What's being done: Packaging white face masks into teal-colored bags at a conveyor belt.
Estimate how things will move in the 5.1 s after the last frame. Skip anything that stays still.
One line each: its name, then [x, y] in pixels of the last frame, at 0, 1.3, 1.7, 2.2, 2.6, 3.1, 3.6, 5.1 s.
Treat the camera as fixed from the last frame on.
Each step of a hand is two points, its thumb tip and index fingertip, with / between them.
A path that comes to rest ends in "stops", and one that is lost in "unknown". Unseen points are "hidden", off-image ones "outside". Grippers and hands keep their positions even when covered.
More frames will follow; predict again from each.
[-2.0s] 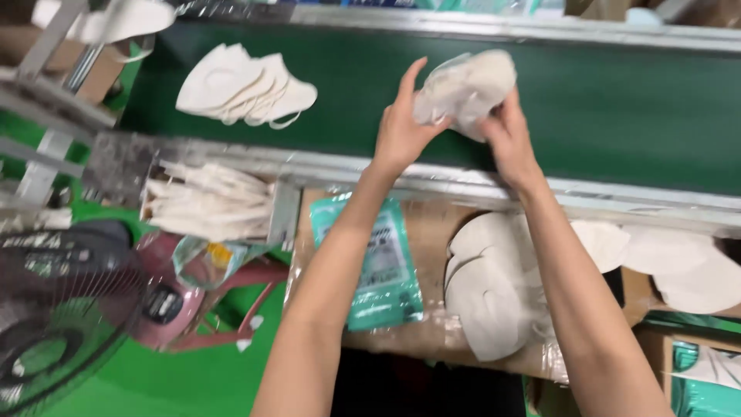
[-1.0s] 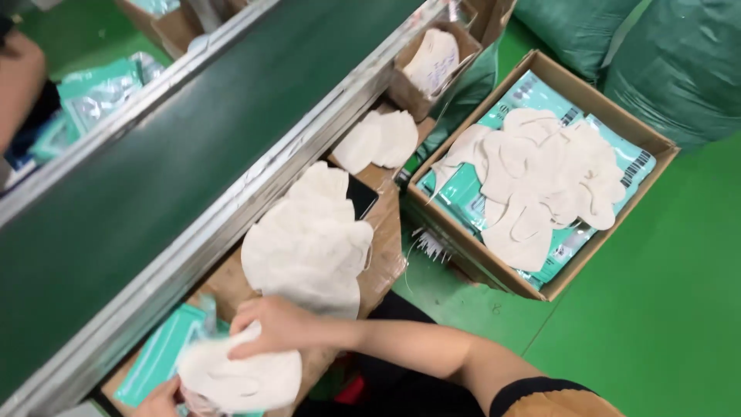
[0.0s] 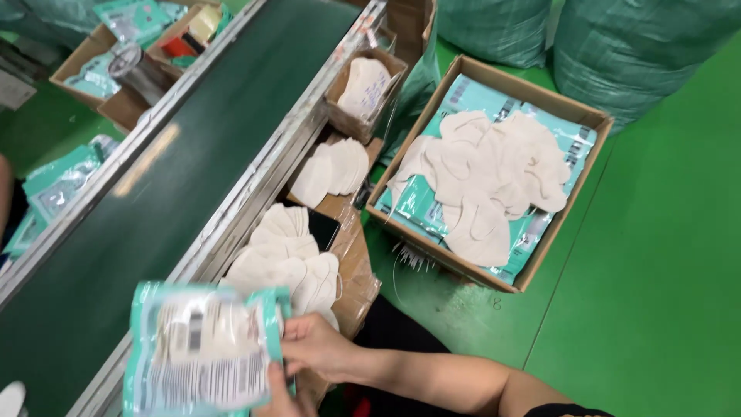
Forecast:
stack of white face masks: [214, 336] [213, 395] hidden hidden hidden hidden hidden hidden
teal zip bag: [206, 350] [218, 385] outside outside [184, 267] [136, 196] [136, 196] hidden
stack of white face masks: [1, 384] [1, 384] [1, 384] [1, 384] [1, 384] outside [16, 337] [105, 306]
left hand: [280, 359]/[265, 343] outside/[166, 416] outside outside [122, 382]/[32, 400] [32, 362]/outside [87, 344]/outside outside
right hand: [270, 344]/[258, 345] [229, 328]/[226, 325] [214, 354]/[212, 353] [242, 378]/[232, 377] [185, 268]/[184, 268] outside [56, 340]/outside [137, 266]/[146, 260]

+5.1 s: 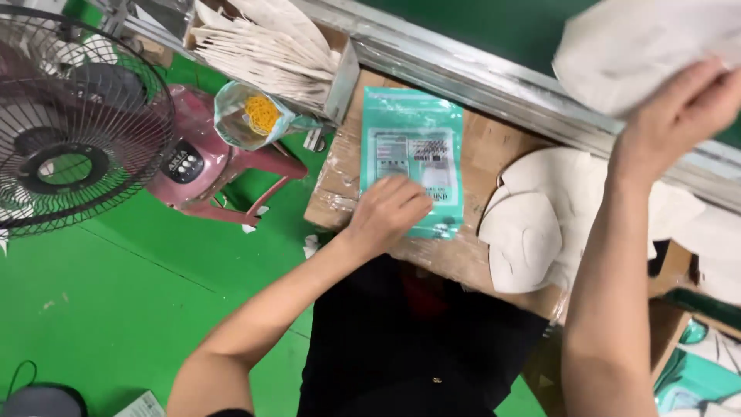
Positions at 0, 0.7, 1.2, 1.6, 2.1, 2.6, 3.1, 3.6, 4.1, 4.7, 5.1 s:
stack of white face masks: [643, 49] [460, 226] [487, 223] [487, 163] [502, 213] [519, 273] hidden hidden hidden hidden hidden
teal zip bag: [412, 164] [436, 158] [474, 160] [465, 138] [529, 238] [524, 266] [522, 261] outside stops
stack of white face masks: outside outside outside outside outside outside outside outside outside [383, 126] [494, 115]
small bunch of white face masks: hidden hidden outside outside outside outside outside outside outside outside [631, 25]
left hand: [429, 203]/[428, 196] [424, 200]/[431, 185] [450, 201]/[446, 181] [467, 203]/[462, 195] [529, 245]/[536, 212] [484, 218]/[480, 215] [514, 244]/[513, 236] [428, 45]/outside [492, 20]/outside [374, 144]/[367, 122] [473, 141]/[475, 110]
right hand: [687, 65]/[683, 67] [473, 215]/[477, 201] [504, 211]/[522, 195] [499, 216]/[495, 217] [540, 252]/[564, 238] [595, 232]/[592, 227] [537, 244]/[541, 244] [623, 66]/outside [527, 17]/outside outside [657, 56]/[671, 32]

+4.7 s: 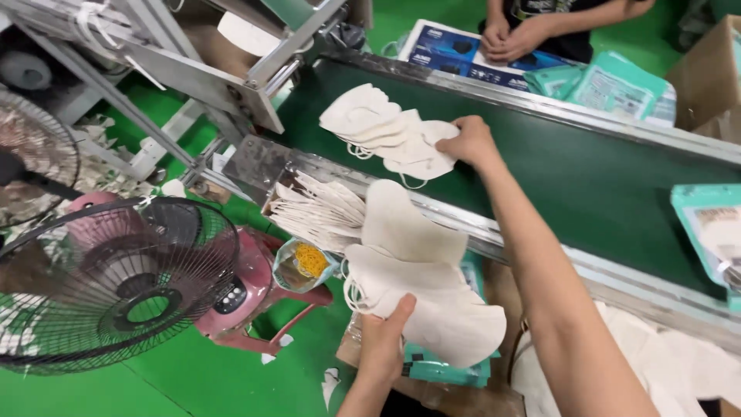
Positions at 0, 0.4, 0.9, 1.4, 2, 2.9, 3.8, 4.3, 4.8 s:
stack of white face masks: [419, 284] [516, 285] [603, 270] [592, 364] outside [573, 413] [637, 312] [626, 230] [587, 218]
small bunch of white face masks: [391, 133] [613, 227] outside hidden hidden hidden hidden hidden hidden
left hand: [412, 301]/[406, 279] [501, 308]/[499, 280] [596, 319]/[590, 304] [576, 411]/[557, 372] outside/[551, 372] [547, 407]/[558, 385] [598, 336]/[585, 292] [599, 257]/[598, 176] [526, 284]/[528, 257]
right hand: [441, 147]/[456, 130] [643, 240]/[649, 222] outside outside/[629, 403] outside/[623, 407] outside [664, 378]/outside [597, 249]/[667, 195] [623, 226]/[642, 202]

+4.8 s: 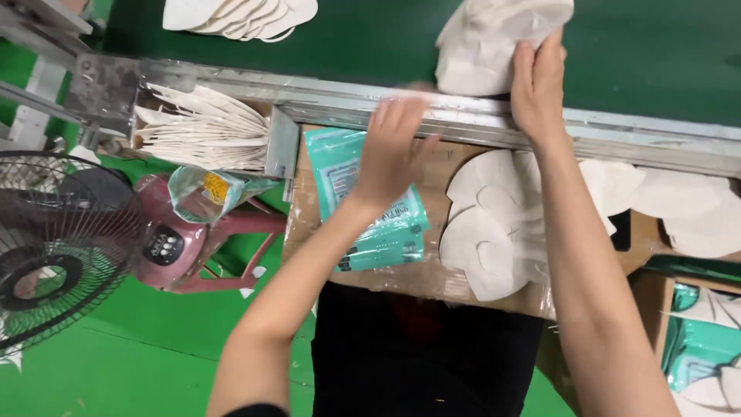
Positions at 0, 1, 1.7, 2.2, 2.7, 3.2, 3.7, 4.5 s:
stack of white face masks: [498, 44] [482, 225] [458, 260] [458, 259] [473, 207] [483, 211] [500, 239] hidden
teal zip bag: [365, 195] [372, 189] [428, 211] [408, 198] [441, 179] [481, 202] [519, 237] [517, 236]
left hand: [436, 136]/[429, 102] [382, 225]/[385, 217] [431, 260]/[439, 251] [432, 248]/[425, 224] [456, 235]/[437, 211] [482, 269]/[490, 246] [452, 206]/[464, 203] [481, 217]/[485, 208]
right hand: [533, 39]/[551, 1] [506, 220]/[498, 200] [463, 239]/[480, 228] [462, 227]/[548, 186] [488, 230]/[524, 221] [522, 251]/[529, 231] [563, 244]/[572, 235] [524, 217]/[524, 217]

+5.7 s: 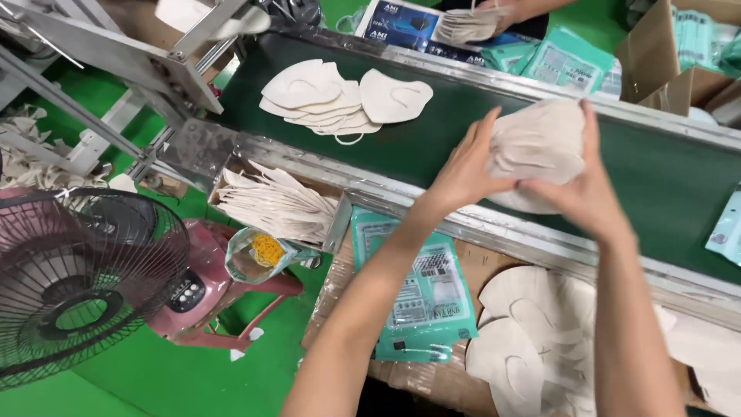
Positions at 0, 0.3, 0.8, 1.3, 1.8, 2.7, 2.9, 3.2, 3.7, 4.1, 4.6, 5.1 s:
stack of white face masks: [536, 151] [554, 165] [613, 196] [487, 328] [457, 337] [485, 260] [477, 302] [489, 329] [516, 384] hidden hidden hidden
teal zip bag: [415, 284] [415, 284] [415, 284] [412, 276] [440, 277] [465, 263] [462, 293] [501, 323] [506, 367] [522, 349] outside outside
stack of white face masks: [318, 98] [318, 98] [318, 98] [318, 98] [318, 98] [318, 98] [318, 98] [318, 98] [318, 98] [318, 98] [453, 137] [564, 161]
single white face mask: [394, 96] [394, 96] [394, 96] [394, 96] [394, 96] [394, 96] [394, 96] [394, 96] [394, 96] [394, 96] [547, 147] hidden
left hand: [517, 179]/[499, 106] [534, 202]/[511, 118] [514, 260]/[514, 221] [421, 328]/[429, 318] [434, 317]/[435, 310] [490, 358]/[492, 336] [503, 386]/[515, 367] [505, 339]/[514, 327] [511, 341]/[515, 330] [529, 328]/[537, 309] [466, 155]/[478, 137] [559, 155]/[562, 139]
right hand: [533, 181]/[603, 99] [534, 188]/[597, 115] [639, 208]/[646, 190] [513, 321]/[509, 312] [465, 329]/[476, 323] [497, 330]/[488, 324] [528, 348]/[532, 328] [561, 359]/[582, 345] [596, 354]/[599, 355] [585, 343]/[591, 345] [567, 176]/[565, 143] [564, 160]/[610, 125]

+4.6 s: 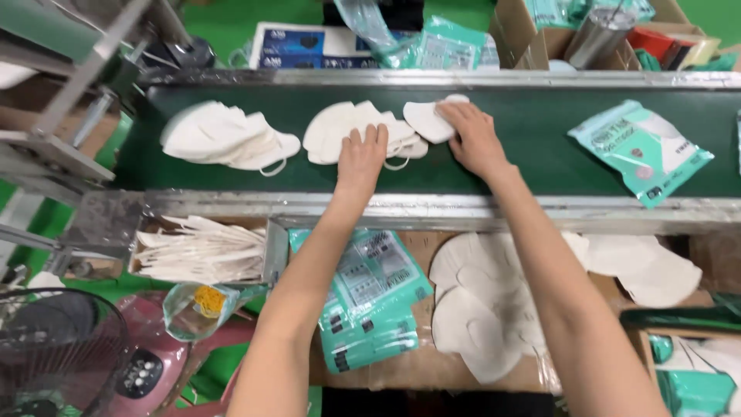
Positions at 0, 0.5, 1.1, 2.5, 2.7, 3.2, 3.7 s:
stack of white face masks: [359, 133] [446, 127] [446, 142] [523, 222] [450, 267] [421, 292] [449, 326]
teal zip bag: [370, 276] [370, 276] [370, 276] [356, 270] [356, 273] [345, 329] [432, 272]
left hand: [371, 146]/[376, 127] [438, 123]/[438, 109] [428, 168]/[407, 114] [379, 306]/[380, 301] [389, 292]/[388, 288] [377, 306]/[372, 304] [421, 318]/[403, 290]
right hand: [458, 139]/[445, 112] [437, 126]/[455, 87] [445, 170]/[489, 94] [533, 227]/[524, 228] [464, 258]/[454, 254] [430, 278]/[439, 272] [456, 310]/[486, 285]

